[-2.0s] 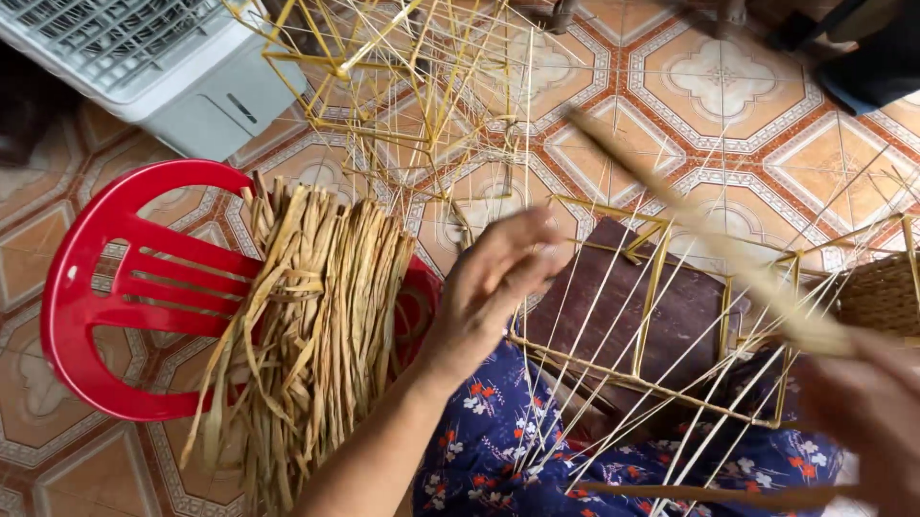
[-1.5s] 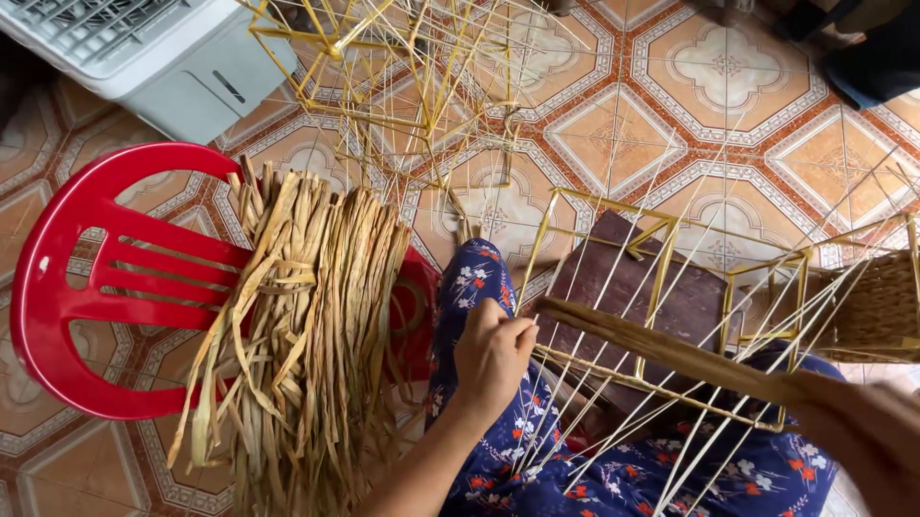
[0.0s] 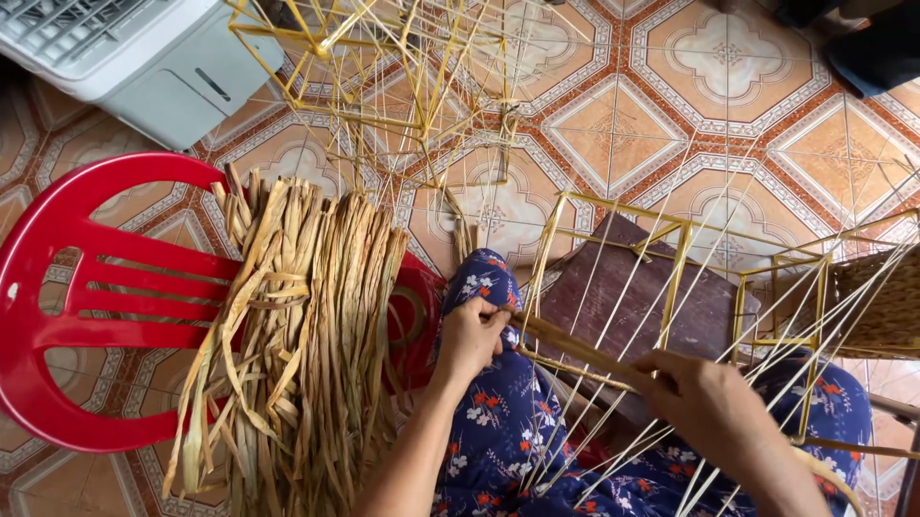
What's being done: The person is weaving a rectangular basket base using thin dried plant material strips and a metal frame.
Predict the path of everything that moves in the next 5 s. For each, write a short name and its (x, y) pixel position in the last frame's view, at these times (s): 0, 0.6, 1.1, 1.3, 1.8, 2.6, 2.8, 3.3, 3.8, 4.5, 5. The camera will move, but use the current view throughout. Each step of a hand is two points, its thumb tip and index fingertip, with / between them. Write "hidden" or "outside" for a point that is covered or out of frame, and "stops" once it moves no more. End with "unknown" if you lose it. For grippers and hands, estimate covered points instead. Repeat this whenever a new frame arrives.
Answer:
dried plant strip: (661, 388) (607, 404) (607, 418) (594, 422) (654, 456) (661, 458) (634, 442) (625, 438) (669, 450) (666, 455) (660, 479)
gold metal basket frame with white spokes: (673, 304) (673, 304) (673, 304) (673, 304) (687, 323) (669, 317) (678, 319) (678, 319) (669, 322) stops
left hand: (510, 308)/(507, 315) (426, 323)/(435, 324) (490, 328)/(490, 330) (482, 338)/(483, 335) (560, 393)/(567, 357) (530, 368)/(539, 338) (500, 338)/(509, 329) (476, 327)/(491, 326) (508, 352)/(520, 345) (522, 343)/(525, 337) (519, 347)/(524, 340)
right hand: (637, 378)/(636, 361) (576, 386)/(570, 383) (582, 413)/(579, 404) (581, 425)/(574, 411) (598, 409)/(610, 375) (608, 406)/(605, 385) (585, 418)/(594, 398) (578, 423)/(577, 407) (527, 344)/(531, 332) (546, 317)/(538, 323) (579, 336)/(564, 317)

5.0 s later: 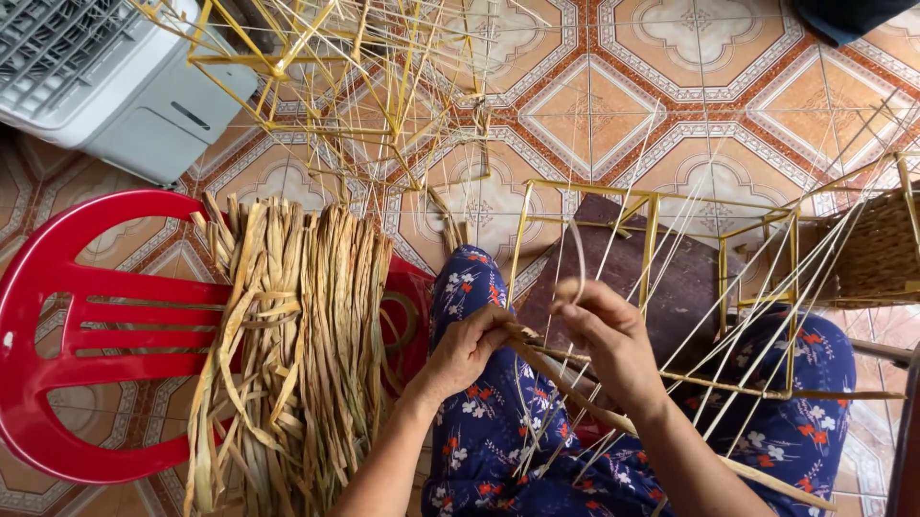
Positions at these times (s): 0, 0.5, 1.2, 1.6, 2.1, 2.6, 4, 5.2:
dried plant strip: (661, 438) (670, 420) (671, 416) (697, 339) (696, 251) (691, 289) (566, 299) (583, 341)
gold metal basket frame with white spokes: (650, 287) (650, 283) (653, 281) (654, 283) (655, 278) (655, 278) (652, 279) (642, 265)
left hand: (511, 329)/(514, 321) (518, 314)/(519, 314) (531, 310)/(536, 306) (545, 336)/(541, 335) (531, 319)/(533, 315) (551, 327)/(563, 317) (550, 319)/(548, 318) (562, 299)/(561, 287)
right hand: (566, 310)/(550, 294) (534, 293)/(525, 282) (582, 370)/(589, 349) (583, 347)/(585, 331) (612, 275)/(599, 282) (606, 342)/(596, 298) (595, 326)/(595, 308) (587, 342)/(589, 328)

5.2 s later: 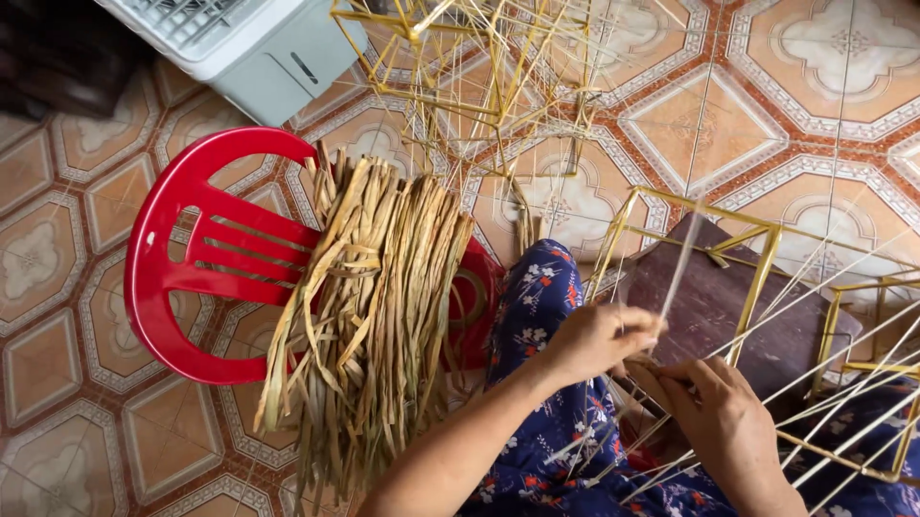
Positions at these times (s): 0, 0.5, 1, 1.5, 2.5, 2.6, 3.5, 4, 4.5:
dried plant strip: (664, 385) (675, 388) (697, 421) (760, 488) (813, 473) (814, 480) (816, 328) (836, 265) (853, 457)
dried plant strip: hidden (430, 319) (543, 324) (872, 508) outside outside (743, 467) (727, 503) (726, 515)
gold metal basket frame with white spokes: (747, 323) (752, 318) (759, 323) (774, 326) (766, 332) (769, 330) (759, 336) stops
left hand: (649, 337)/(648, 324) (452, 292)/(434, 290) (524, 338)/(526, 340) (650, 360)/(651, 347) (651, 370)/(649, 360) (657, 360)/(653, 352) (668, 367)/(663, 367) (666, 357)/(664, 360) (687, 366)/(694, 369)
right hand: (665, 387)/(669, 373) (677, 382)/(673, 361) (716, 379)/(723, 339) outside (652, 373)/(667, 363) (655, 374)/(678, 366) (763, 418)/(750, 393) (723, 358)/(708, 358) (732, 406)/(738, 380)

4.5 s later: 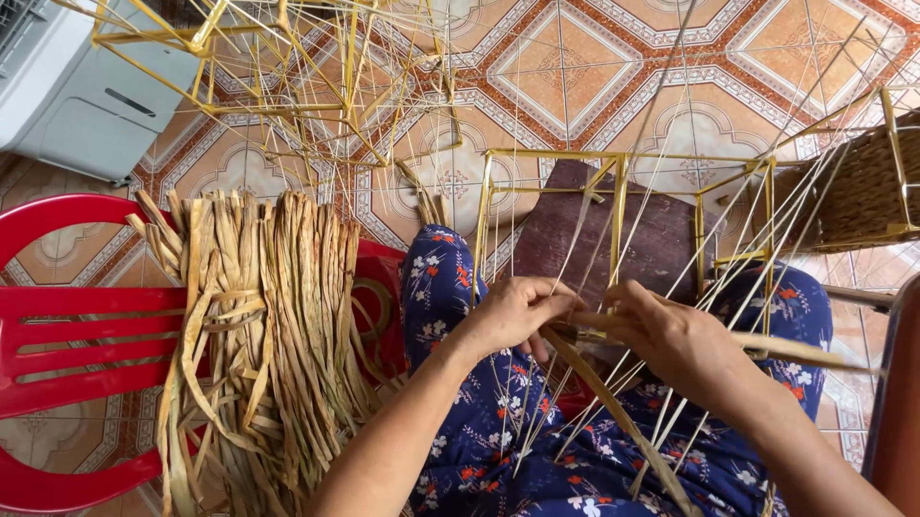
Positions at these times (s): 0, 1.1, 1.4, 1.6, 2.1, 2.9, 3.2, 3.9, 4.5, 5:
dried plant strip: (719, 339) (704, 359) (715, 338) (714, 335) (726, 349) (730, 360) (716, 382) (743, 276) (651, 307) (702, 347)
dried plant strip: (632, 431) (688, 400) (714, 392) (764, 373) (713, 295) (763, 248) (778, 314) (802, 306) (789, 317) (814, 327)
left hand: (568, 305)/(578, 304) (563, 292)/(566, 285) (574, 314)/(583, 314) (581, 314)/(577, 315) (571, 309)/(576, 303) (585, 314)/(593, 307) (581, 294)/(584, 302) (602, 311)/(599, 307) (596, 300)/(593, 305) (588, 295)/(591, 286)
right hand: (612, 330)/(613, 303) (592, 353)/(586, 325) (598, 330)/(590, 308) (619, 304)/(618, 282) (601, 291)/(597, 291) (627, 297)/(617, 285) (650, 346)/(665, 347) (650, 286)/(649, 277) (635, 276)/(633, 247) (711, 328)/(703, 327)

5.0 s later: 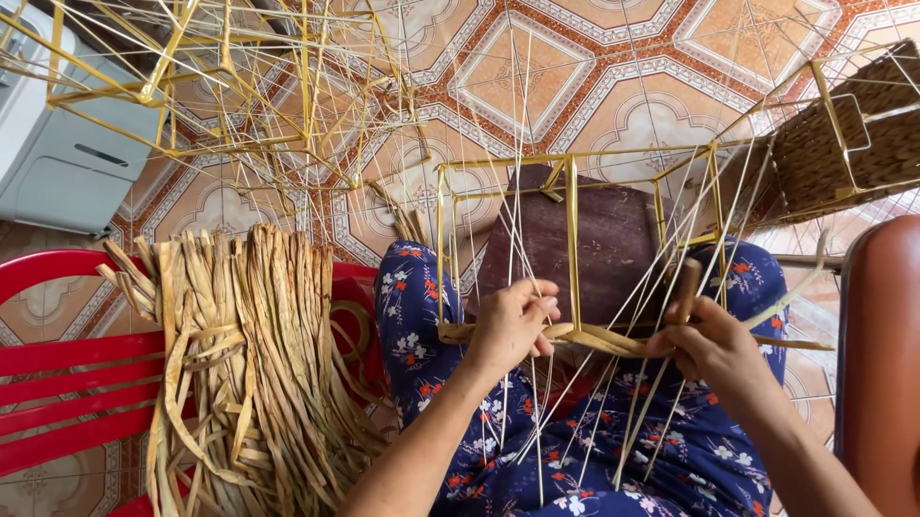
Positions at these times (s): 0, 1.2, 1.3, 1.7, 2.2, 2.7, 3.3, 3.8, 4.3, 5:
dried plant strip: (668, 339) (685, 367) (685, 372) (677, 371) (668, 360) (669, 360) (603, 254) (687, 299) (668, 333) (659, 332)
dried plant strip: (769, 309) (739, 273) (775, 297) (752, 294) (676, 333) (683, 368) (685, 381) (697, 383) (688, 372) (797, 301)
gold metal basket frame with white spokes: (575, 247) (570, 246) (566, 245) (563, 246) (555, 243) (554, 246) (557, 245) (549, 242) stops
left hand: (550, 300)/(554, 290) (583, 323)/(581, 315) (581, 318)/(579, 313) (585, 314)/(591, 314) (576, 299)/(582, 307) (588, 325)/(590, 310) (579, 309)/(583, 308) (606, 314)/(611, 307) (588, 294)/(589, 292) (619, 318)/(616, 314)
right hand: (674, 320)/(667, 319) (615, 261)/(612, 256) (655, 243)/(648, 247) (665, 268)/(646, 269) (678, 343)/(677, 328) (662, 379)/(641, 350) (588, 309)/(588, 299) (630, 311)/(643, 290) (654, 333)/(680, 334) (678, 319)/(675, 298)

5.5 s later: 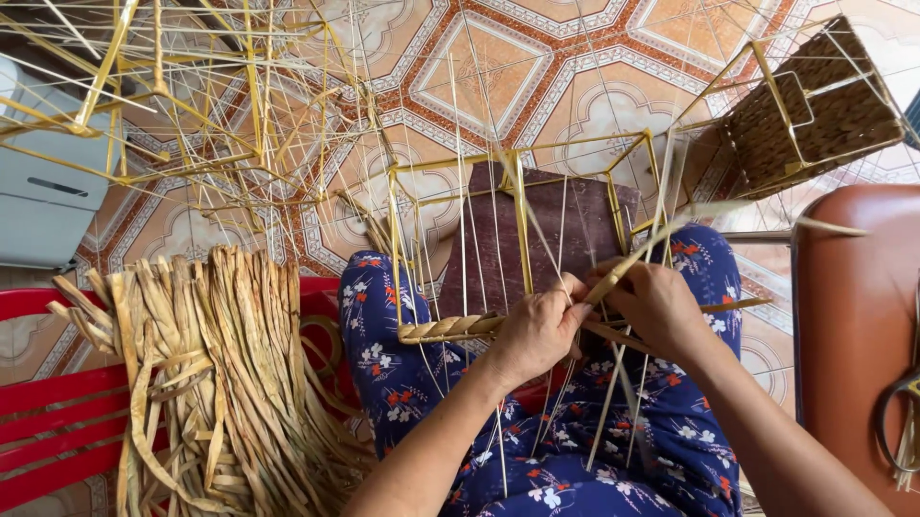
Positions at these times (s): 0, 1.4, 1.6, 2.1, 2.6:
dried plant strip: (632, 342) (659, 347) (661, 345) (657, 345) (640, 269)
dried plant strip: (712, 213) (783, 291) (801, 336) (795, 339) (781, 375)
left hand: (587, 304)/(582, 304) (607, 294)/(617, 289) (597, 280)/(606, 293) (580, 303)/(569, 256) (608, 301)/(603, 300)
right hand: (602, 288)/(600, 281) (656, 305)/(655, 285) (657, 314)/(670, 308) (668, 347)/(681, 330) (658, 282)/(648, 266)

